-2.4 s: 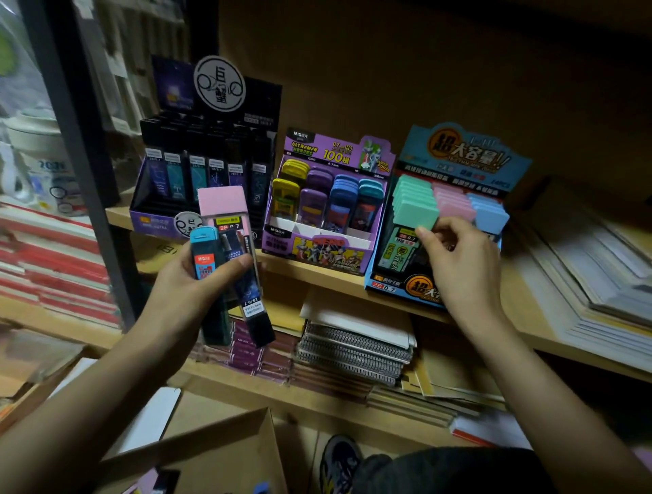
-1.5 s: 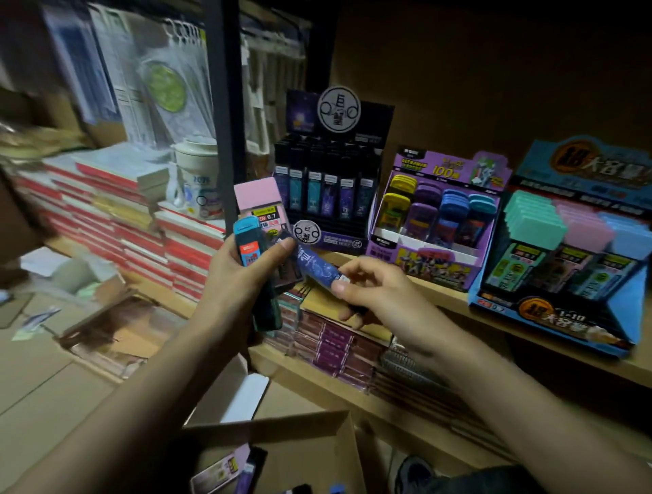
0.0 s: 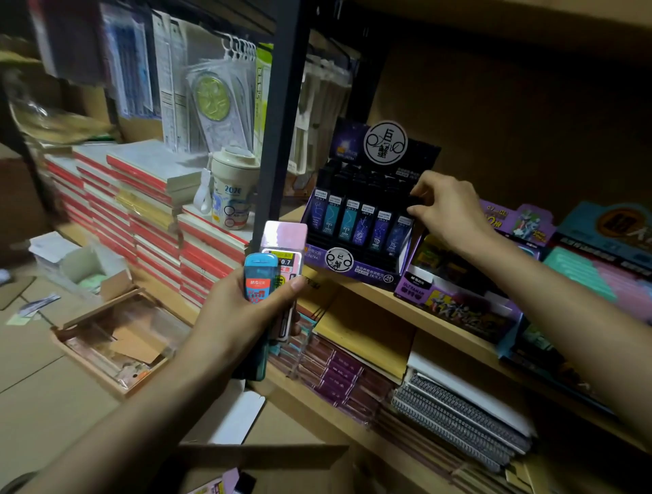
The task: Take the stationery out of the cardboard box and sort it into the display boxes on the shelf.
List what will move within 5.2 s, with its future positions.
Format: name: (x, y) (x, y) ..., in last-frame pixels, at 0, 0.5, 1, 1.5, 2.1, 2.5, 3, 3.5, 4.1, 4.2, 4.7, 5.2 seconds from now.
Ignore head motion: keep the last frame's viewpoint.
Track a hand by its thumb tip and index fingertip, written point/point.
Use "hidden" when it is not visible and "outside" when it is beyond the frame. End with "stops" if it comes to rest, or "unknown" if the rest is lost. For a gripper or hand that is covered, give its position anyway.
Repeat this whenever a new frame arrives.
teal cartoon lead case with red label: (257, 311) (288, 330) (343, 330) (565, 332) (526, 267) (529, 260) (509, 274) stops
wide pink lead case: (281, 273) (316, 295) (338, 297) (414, 321) (391, 312) (390, 307) (390, 307) (370, 304) outside outside (604, 324) (586, 323)
left hand: (304, 283)/(294, 274) (337, 332)/(318, 300) (353, 311)/(352, 308) (426, 317)/(440, 321) (401, 306)/(414, 307) (396, 299)/(409, 301) (393, 299)/(409, 300) (374, 299)/(385, 291) (536, 374)/(543, 339) (562, 387)/(578, 348) (566, 395)/(574, 348) (538, 390)/(588, 348)
right hand: (408, 206)/(409, 194) (289, 297)/(315, 268) (360, 289)/(368, 284) (597, 296)/(600, 292) (546, 246)/(548, 239) (546, 237)/(543, 227) (531, 248)/(531, 242) (392, 257)/(385, 249) outside outside outside/(651, 286) (634, 307)/(634, 292)

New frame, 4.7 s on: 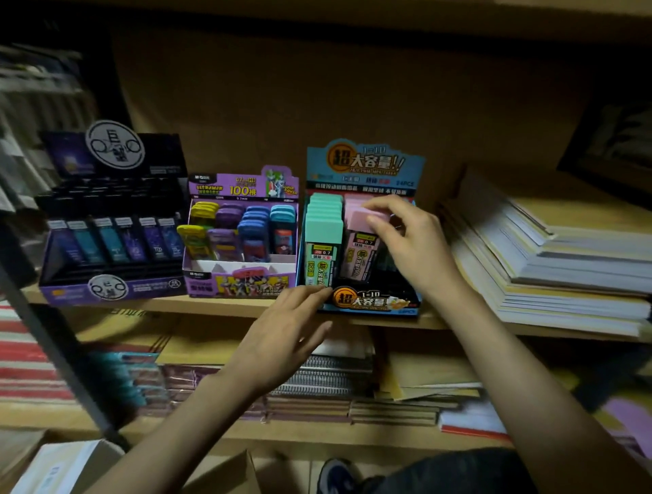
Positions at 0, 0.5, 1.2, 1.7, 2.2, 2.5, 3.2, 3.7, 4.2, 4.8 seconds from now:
teal cartoon lead case with red label: hidden hidden hidden outside outside outside outside outside (162, 456) (121, 312)
teal cartoon lead case with red label: hidden hidden hidden outside outside outside outside outside outside (30, 381)
left hand: (335, 319)/(338, 276) (324, 325)/(342, 272) outside outside outside outside outside outside outside/(146, 479) (56, 389)/(68, 359)
right hand: (369, 214)/(361, 204) (364, 224)/(363, 212) outside outside outside outside outside outside (169, 444)/(171, 417) (152, 260)/(148, 270)

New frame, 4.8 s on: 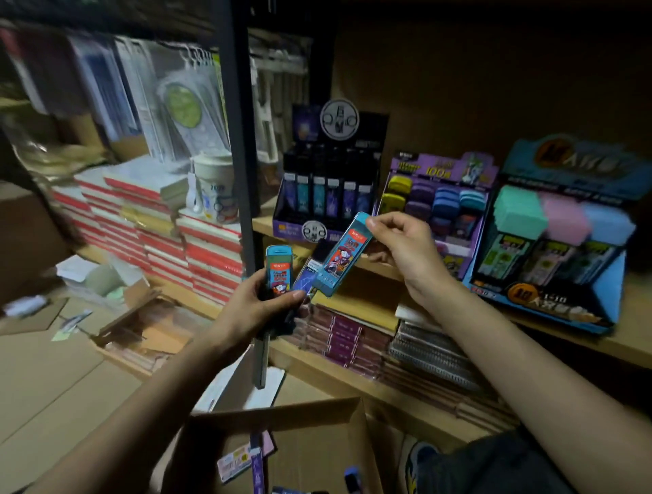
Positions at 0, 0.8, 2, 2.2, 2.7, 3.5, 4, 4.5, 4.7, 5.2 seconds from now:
teal cartoon lead case with red label: (343, 255) (486, 198) (469, 215) stops
teal cartoon lead case with red label: (279, 285) (316, 242) (332, 254) (342, 260) (329, 255) (225, 254) (230, 251) (266, 240) (326, 222) (489, 198)
blue galaxy-print lead tube with black cap: (309, 273) (346, 241) (361, 252) (372, 260) (400, 216) (290, 189) (288, 194) stops
dark teal lead tube with black cap: (261, 351) (302, 302) (316, 314) (320, 320) (309, 312) (211, 309) (216, 307) (242, 297) (261, 296) (314, 287)
left hand: (300, 296)/(297, 278) (336, 254)/(333, 239) (351, 268)/(349, 246) (361, 275)/(360, 250) (335, 252)/(342, 242) (232, 247)/(239, 240) (237, 243)/(243, 233) (271, 240)/(274, 240) (296, 242)/(293, 255) (318, 248)/(315, 239)
right hand: (369, 220)/(366, 228) (507, 172)/(502, 159) (435, 201)/(424, 193) (383, 228)/(381, 215) (414, 188)/(422, 170) (283, 163)/(285, 152) (278, 162)/(281, 151) (276, 219)/(272, 212) (340, 201)/(339, 190) (504, 176)/(506, 161)

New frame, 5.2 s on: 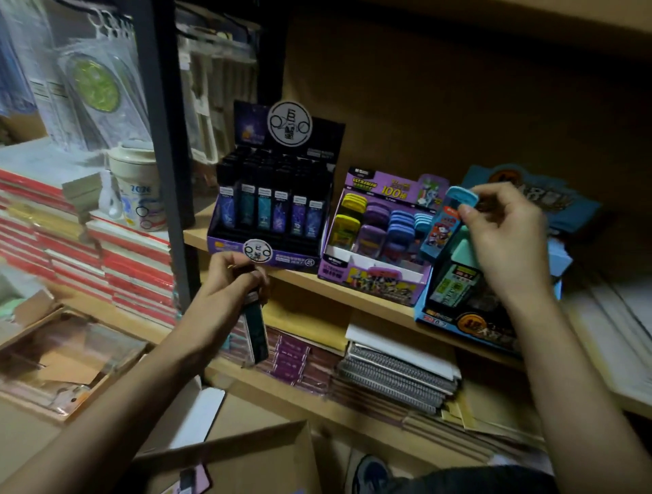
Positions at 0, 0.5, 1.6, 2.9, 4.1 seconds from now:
teal cartoon lead case with red label: (445, 226) (419, 240) (419, 260) stops
dark teal lead tube with black cap: (253, 321) (254, 310) (256, 198) (260, 208) (260, 208)
left hand: (258, 272)/(255, 263) (259, 277)/(261, 260) (204, 233)/(192, 209) (184, 388)/(180, 376) outside
right hand: (460, 203)/(462, 187) (427, 221)/(431, 205) (246, 175)/(253, 171) (246, 346)/(243, 337) outside

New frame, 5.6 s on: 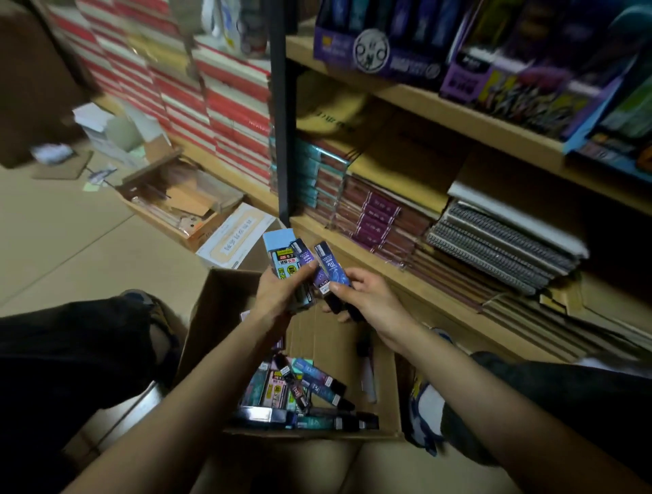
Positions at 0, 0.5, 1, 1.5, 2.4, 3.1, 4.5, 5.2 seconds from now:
wide light blue lead case: (287, 267) (256, 115) (220, 33) (189, 16) (213, 27) (241, 11) outside outside
blue galaxy-print lead tube with black cap: (336, 277) (390, 129) outside outside outside outside hidden hidden
purple galaxy-print lead tube with black cap: (315, 273) (296, 132) (268, 48) (238, 33) (258, 41) (327, 65) outside outside
left hand: (318, 266)/(312, 259) (294, 114)/(285, 106) (264, 22)/(247, 9) (229, 5)/outside (252, 12)/(239, 4) outside (457, 22)/outside outside
right hand: (330, 283)/(325, 276) (390, 137)/(392, 131) outside outside outside (348, 93)/(339, 88) outside outside

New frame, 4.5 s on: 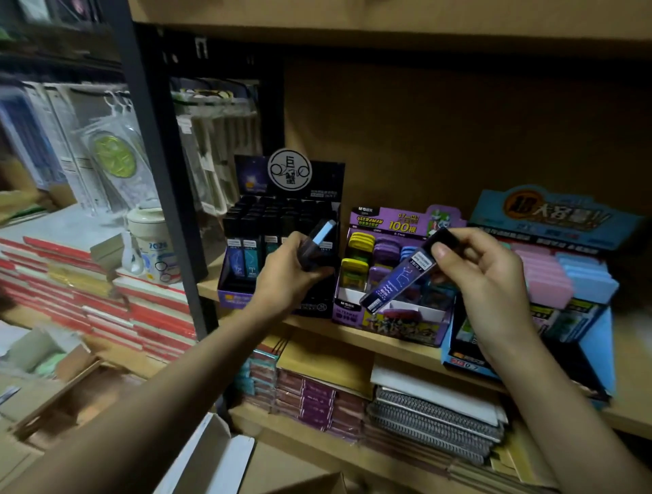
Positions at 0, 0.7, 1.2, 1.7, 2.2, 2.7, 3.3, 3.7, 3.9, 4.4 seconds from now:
wide light blue lead case: (314, 247) (257, 228) (195, 264) (181, 293) (177, 292) (180, 290) (213, 317) (323, 310) (410, 323) (619, 308)
purple galaxy-print lead tube with black cap: (407, 272) (307, 226) (278, 251) (278, 253) (282, 250) (280, 258) (286, 259) stops
slim dark lead tube: hidden hidden hidden hidden hidden hidden hidden (271, 342) (317, 338) (433, 351)
left hand: (330, 268)/(317, 250) (277, 232)/(266, 216) (223, 265)/(216, 258) (203, 283)/(198, 282) (202, 279)/(197, 279) (203, 277)/(196, 277) (233, 310)/(248, 300) (274, 290)/(303, 312) (322, 298)/(349, 324) (445, 321)/(448, 343)
right hand: (433, 246)/(428, 241) (312, 200)/(309, 192) (274, 226)/(273, 224) (276, 227)/(269, 217) (280, 220)/(278, 209) (280, 232)/(279, 214) (231, 276)/(229, 259) (350, 280)/(355, 265) (434, 291)/(445, 275) outside

